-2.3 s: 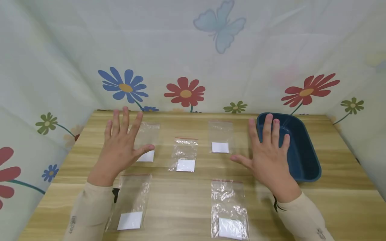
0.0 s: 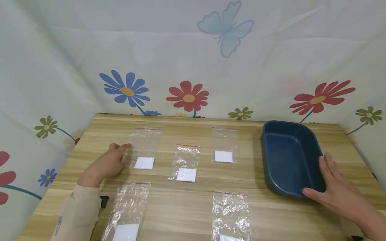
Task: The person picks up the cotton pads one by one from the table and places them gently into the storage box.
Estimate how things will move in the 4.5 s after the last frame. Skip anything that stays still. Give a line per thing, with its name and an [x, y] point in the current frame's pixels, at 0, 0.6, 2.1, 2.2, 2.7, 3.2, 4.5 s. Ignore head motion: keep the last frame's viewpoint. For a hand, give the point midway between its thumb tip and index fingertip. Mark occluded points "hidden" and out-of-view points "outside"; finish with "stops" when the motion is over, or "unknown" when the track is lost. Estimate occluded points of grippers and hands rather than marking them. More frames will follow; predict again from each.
clear zip bag with white cotton pad: [144, 149] [145, 147] [141, 147] [140, 146] [138, 140] [140, 137] [185, 131]
left hand: [126, 153] [128, 150] [133, 149] [133, 148] [130, 142] [131, 136] [169, 128]

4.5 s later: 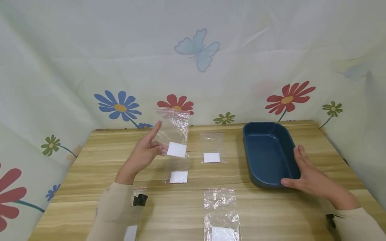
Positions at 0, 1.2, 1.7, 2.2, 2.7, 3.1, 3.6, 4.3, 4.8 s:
clear zip bag with white cotton pad: [171, 133] [242, 138] [259, 144] [271, 150] [271, 150] [269, 153] stops
left hand: [159, 134] [229, 138] [247, 142] [263, 145] [263, 145] [265, 151] [264, 155] stops

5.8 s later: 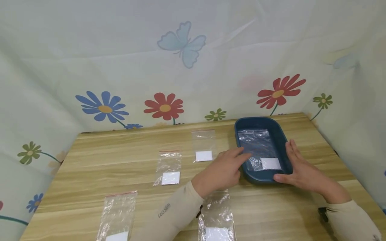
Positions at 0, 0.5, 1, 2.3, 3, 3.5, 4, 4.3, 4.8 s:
clear zip bag with white cotton pad: [118, 220] [118, 220] [118, 220] [118, 220] [116, 215] [112, 210] [109, 208] [110, 200] [121, 189]
left hand: [239, 160] [203, 171] [159, 189] [112, 211] [113, 209] [107, 198] [111, 200] [111, 198] [118, 185]

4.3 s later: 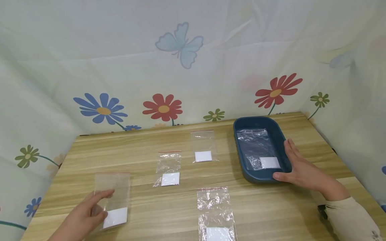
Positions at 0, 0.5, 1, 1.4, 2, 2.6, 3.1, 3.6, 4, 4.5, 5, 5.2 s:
clear zip bag with white cotton pad: [112, 200] [122, 188] [131, 176] [141, 171] [159, 159] [184, 152] [208, 144] [225, 137] [240, 138] [253, 138] [264, 144] [265, 147]
left hand: [110, 200] [118, 186] [126, 178] [135, 172] [152, 158] [176, 146] [199, 139] [217, 131] [231, 132] [244, 132] [256, 138] [257, 140]

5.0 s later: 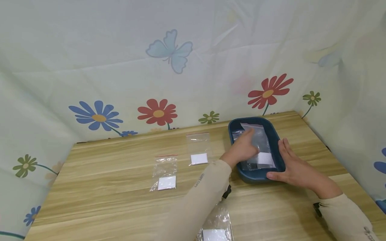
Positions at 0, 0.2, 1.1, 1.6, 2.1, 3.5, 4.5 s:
left hand: [250, 138] [251, 141] [253, 143] [253, 145] [252, 143] [201, 146] [158, 158]

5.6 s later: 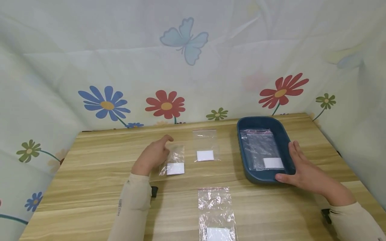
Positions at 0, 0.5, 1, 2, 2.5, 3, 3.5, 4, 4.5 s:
small clear zip bag with white cotton pad: [173, 159] [172, 155] [172, 152] [172, 145] [179, 143] [199, 142] [228, 139] [252, 139] [266, 144]
left hand: [168, 144] [169, 141] [170, 146] [168, 139] [175, 136] [192, 134] [219, 131] [242, 132] [256, 137]

